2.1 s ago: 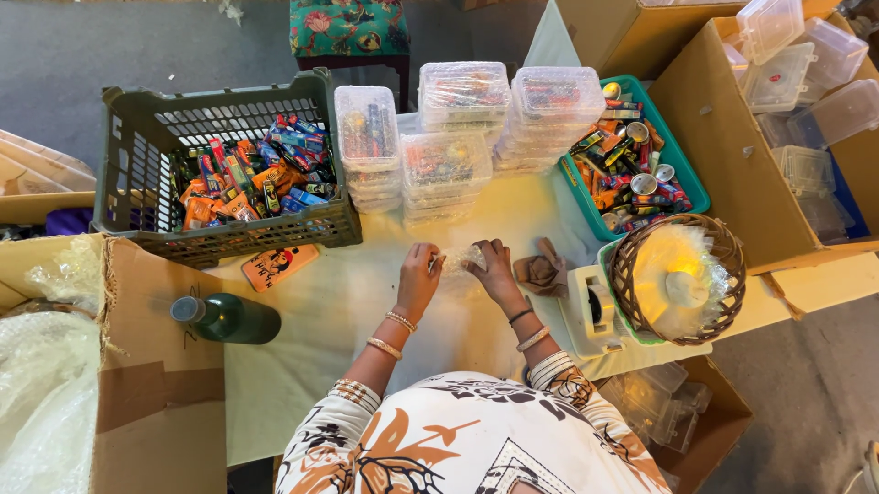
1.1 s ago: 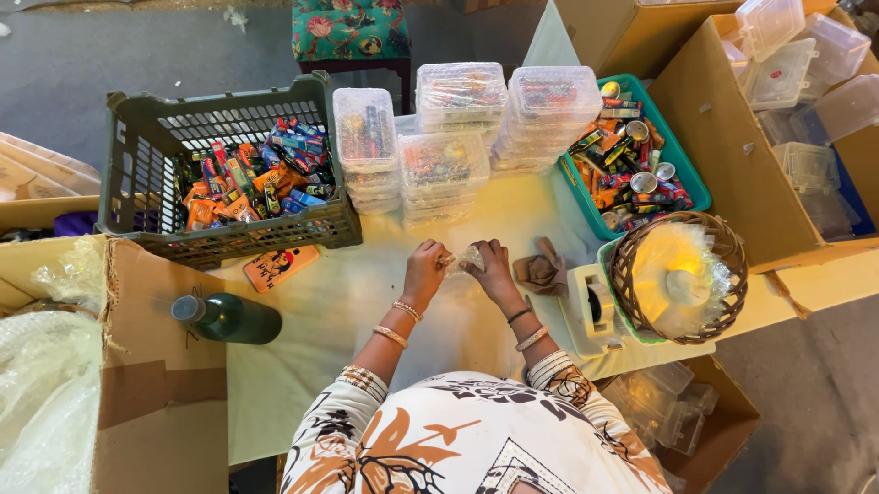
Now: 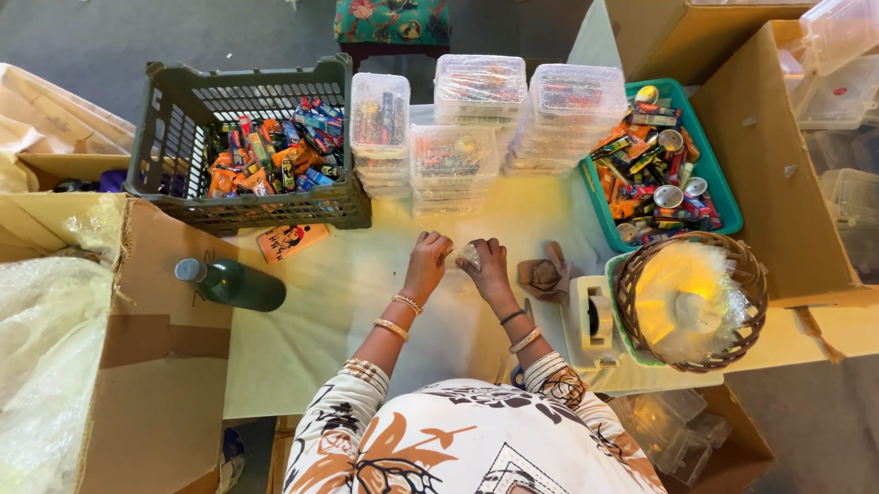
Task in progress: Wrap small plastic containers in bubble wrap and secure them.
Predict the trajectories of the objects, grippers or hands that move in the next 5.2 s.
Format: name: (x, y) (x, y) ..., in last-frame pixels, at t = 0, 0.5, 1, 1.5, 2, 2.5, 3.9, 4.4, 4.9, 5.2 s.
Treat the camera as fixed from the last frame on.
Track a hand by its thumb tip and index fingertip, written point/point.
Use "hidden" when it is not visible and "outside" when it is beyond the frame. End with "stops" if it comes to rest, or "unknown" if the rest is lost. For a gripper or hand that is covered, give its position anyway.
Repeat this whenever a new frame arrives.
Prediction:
left hand: (444, 251)/(447, 247) (456, 276)/(460, 266) (463, 263)/(471, 255) (465, 263)/(468, 246) (465, 273)/(465, 263) stops
right hand: (458, 261)/(470, 245) (464, 257)/(474, 240) (486, 246)/(490, 246) (478, 254)/(483, 241) (482, 258)/(484, 244) (480, 262)/(474, 252) (470, 254)/(470, 247) (464, 252)/(465, 248) (462, 249)/(463, 248) (458, 251)/(457, 247)

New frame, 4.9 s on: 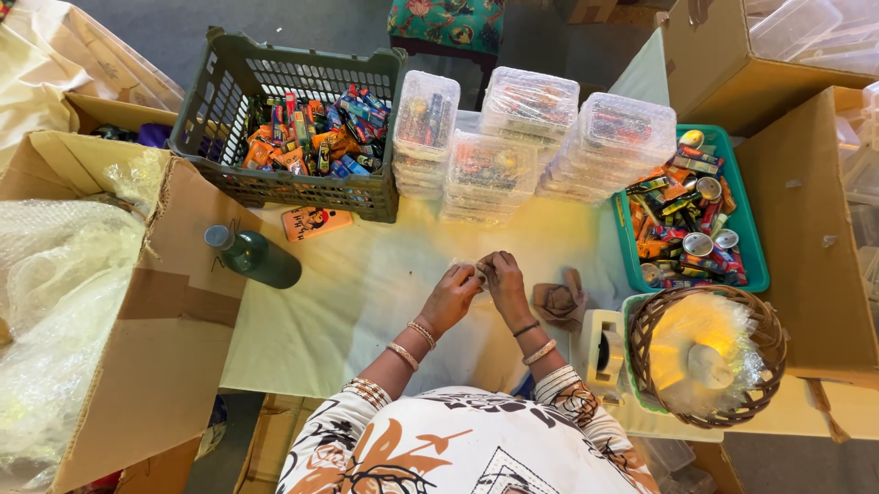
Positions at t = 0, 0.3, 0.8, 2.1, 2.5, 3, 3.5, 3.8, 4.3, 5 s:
left hand: (477, 289)/(481, 282) (478, 290)/(481, 282) (477, 290)/(479, 284) (479, 289)/(481, 279) (479, 288)/(480, 278) (467, 295)/(476, 282) (464, 269)/(454, 262) (465, 275)/(466, 270) (470, 295)/(479, 275) (471, 295)/(477, 276)
right hand: (484, 266)/(485, 265) (479, 267)/(479, 263) (479, 269)/(475, 262) (496, 302)/(487, 285) (502, 289)/(499, 279) (479, 285)/(475, 270) (485, 281)/(474, 268) (483, 278)/(480, 268) (492, 267)/(498, 253) (478, 260)/(480, 256)

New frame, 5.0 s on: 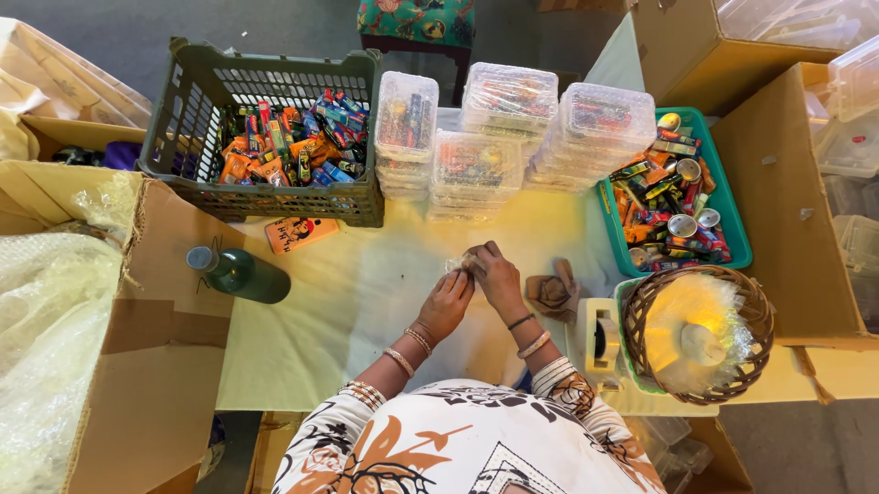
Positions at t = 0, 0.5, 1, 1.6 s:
left hand: (464, 296)/(470, 276) (465, 301)/(469, 276) (459, 282)/(463, 265) (459, 265)/(461, 262)

